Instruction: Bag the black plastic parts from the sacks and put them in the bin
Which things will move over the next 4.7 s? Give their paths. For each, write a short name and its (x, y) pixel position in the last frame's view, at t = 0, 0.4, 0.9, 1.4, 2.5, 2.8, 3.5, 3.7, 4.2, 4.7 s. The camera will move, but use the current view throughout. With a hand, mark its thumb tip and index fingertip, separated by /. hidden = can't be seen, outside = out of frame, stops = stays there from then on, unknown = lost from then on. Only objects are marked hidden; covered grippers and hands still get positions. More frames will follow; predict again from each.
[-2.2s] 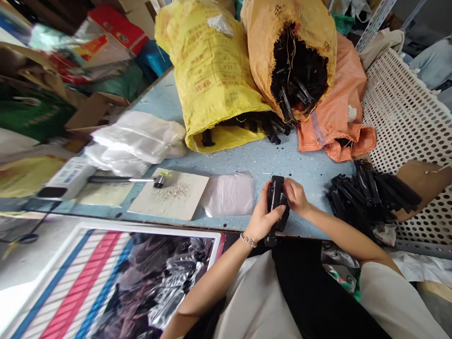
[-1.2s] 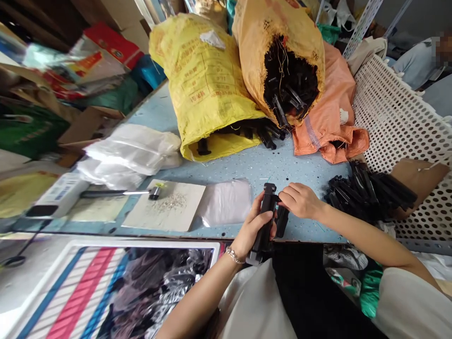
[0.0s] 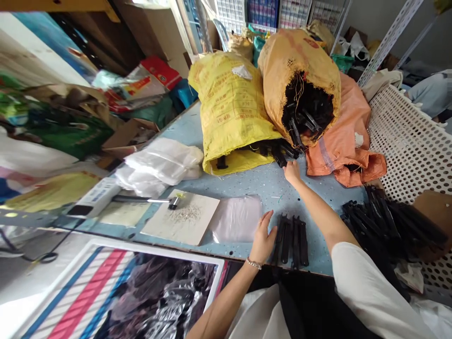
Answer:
black plastic parts bunch: (280, 155) (272, 208) (268, 221) (276, 239) (289, 238) (294, 238) stops
black plastic parts bunch: hidden (286, 149) (286, 149) (289, 171) (273, 244) (277, 239) (282, 232) (288, 235) stops
black plastic parts bunch: hidden hidden hidden hidden hidden hidden (290, 149) (286, 147) (278, 213) (276, 237)
left hand: (278, 227)/(275, 212) (278, 203)/(279, 199) (272, 209)/(276, 207) (270, 226)/(267, 218) (276, 214)/(278, 218) unknown
right hand: (284, 166)/(285, 165) (292, 209)/(288, 208) (279, 239)/(279, 233) (295, 177)/(296, 172) (276, 263)/(278, 251) (287, 239)/(285, 229) (289, 165)/(289, 160) (285, 155)/(287, 148) (292, 216)/(282, 234) (287, 214)/(287, 226)

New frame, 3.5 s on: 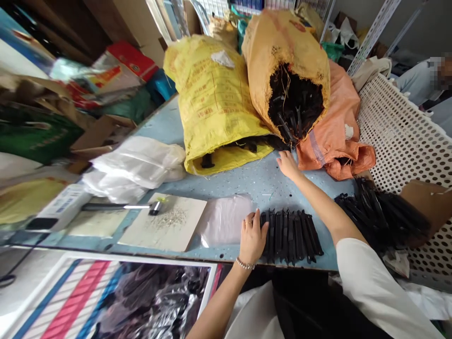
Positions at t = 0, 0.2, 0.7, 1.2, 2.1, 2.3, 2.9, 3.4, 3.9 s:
black plastic parts bunch: (299, 235) (299, 235) (299, 235) (299, 235) (295, 220) (296, 215) (301, 214) stops
black plastic parts bunch: (285, 235) (285, 235) (285, 235) (285, 235) (285, 235) (287, 226) (286, 218) stops
black plastic parts bunch: (280, 144) (275, 142) (266, 213) (265, 240) (262, 230) (260, 244) (289, 228) (271, 215) (254, 211)
black plastic parts bunch: (312, 235) (312, 235) (312, 235) (312, 235) (305, 217) (307, 212) (312, 212) stops
clear plastic bag: hidden hidden hidden hidden hidden hidden (252, 208) (238, 219) (228, 221)
left hand: (265, 223)/(260, 210) (261, 225)/(260, 212) (258, 209)/(271, 191) (272, 225)/(272, 232) (265, 213)/(263, 214) (267, 221)/(269, 231) (259, 216)/(259, 213) (248, 227)/(245, 227) (245, 239)/(243, 228)
right hand: (279, 161)/(279, 156) (275, 151)/(277, 144) (282, 215)/(273, 234) (276, 214)/(277, 226) (301, 224)/(300, 209) (296, 224)/(289, 207) (302, 235)/(300, 229) (276, 231)/(272, 233) (255, 225)/(252, 226)

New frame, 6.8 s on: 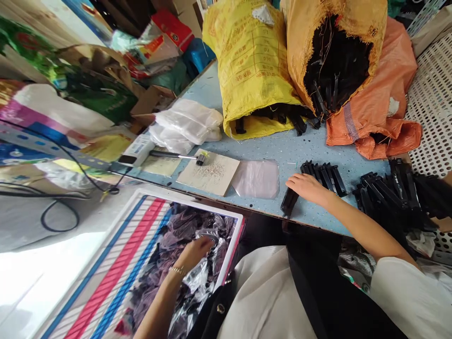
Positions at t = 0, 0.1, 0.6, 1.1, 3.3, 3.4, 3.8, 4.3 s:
black plastic parts bunch: (313, 172) (313, 172) (313, 172) (313, 172) (297, 192) (296, 192) (307, 187) (293, 173)
black plastic parts bunch: (290, 199) (291, 199) (308, 193) (295, 185) hidden hidden hidden hidden
right hand: (296, 185)/(290, 188) (303, 188)/(298, 190) (313, 201)/(308, 198) (299, 197)/(298, 196) (301, 199)/(297, 197) (301, 199)/(300, 191) (308, 196)/(306, 197) (293, 184)/(291, 184)

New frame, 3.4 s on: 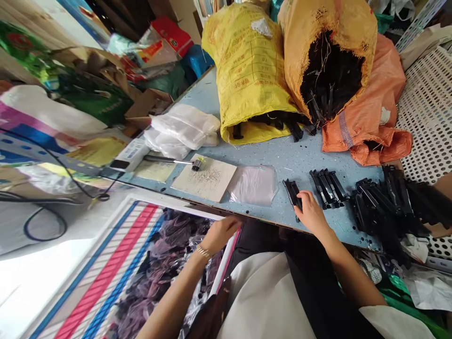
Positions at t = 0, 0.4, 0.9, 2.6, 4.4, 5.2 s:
black plastic parts bunch: (322, 188) (322, 188) (322, 188) (322, 188) (305, 193) (281, 176)
black plastic parts bunch: (293, 198) (305, 193) (291, 179) (298, 225) hidden hidden
clear plastic bag: (254, 185) (256, 184) (255, 184) (289, 193) hidden hidden
left hand: (253, 213)/(254, 213) (269, 184)/(267, 187) (269, 186)/(266, 188) (267, 206)/(269, 178) unknown
right hand: (298, 205)/(297, 197) (305, 202)/(303, 203) (290, 190)/(288, 189) (301, 234)/(296, 246) (311, 199)/(311, 197) (283, 191)/(280, 192)

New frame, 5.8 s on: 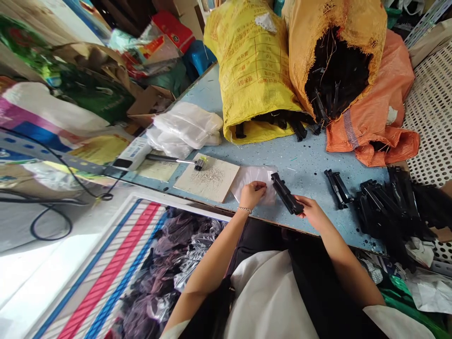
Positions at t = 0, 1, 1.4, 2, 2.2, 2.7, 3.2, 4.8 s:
black plastic parts bunch: (286, 194) (273, 193) (226, 244) hidden hidden hidden hidden hidden
black plastic parts bunch: (338, 188) (338, 188) (338, 188) (321, 187) (303, 188) (291, 184) (296, 191) (223, 239)
clear plastic bag: (256, 184) (269, 187) (231, 236) hidden hidden hidden hidden hidden
clear plastic bag: hidden hidden (256, 185) (256, 185) (256, 183) (257, 184) (258, 185) (224, 231)
left hand: (264, 189)/(266, 186) (267, 210)/(281, 190) (226, 263)/(237, 250) unknown
right hand: (291, 203)/(287, 201) (279, 200)/(280, 204) (303, 200)/(298, 192) (326, 197)/(325, 193) (308, 198)/(305, 195) (296, 198)/(293, 198) (303, 199)/(300, 195) (280, 222)/(274, 214)

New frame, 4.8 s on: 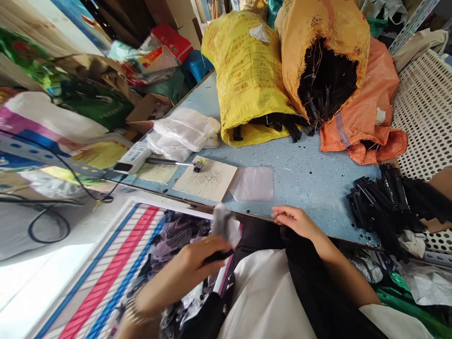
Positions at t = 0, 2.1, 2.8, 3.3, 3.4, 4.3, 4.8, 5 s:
black plastic parts bunch: hidden hidden (307, 192) (312, 205) (306, 204) (298, 212) (300, 209) (297, 203)
heap of black plastic parts: (281, 125) (279, 139) (294, 143) stops
left hand: (226, 258)/(235, 246) (268, 134)/(265, 128) (316, 193)/(307, 170) (316, 218)/(303, 185) (312, 216)/(301, 185) (305, 214)/(298, 189) (305, 216)/(297, 187) (303, 213)/(293, 185)
right hand: (278, 218)/(272, 211) (288, 145)/(290, 133) (317, 176)/(311, 172) (326, 195)/(317, 204) (323, 194)/(314, 206) (311, 202)/(317, 208) (312, 200)/(318, 207) (315, 192)/(309, 209)

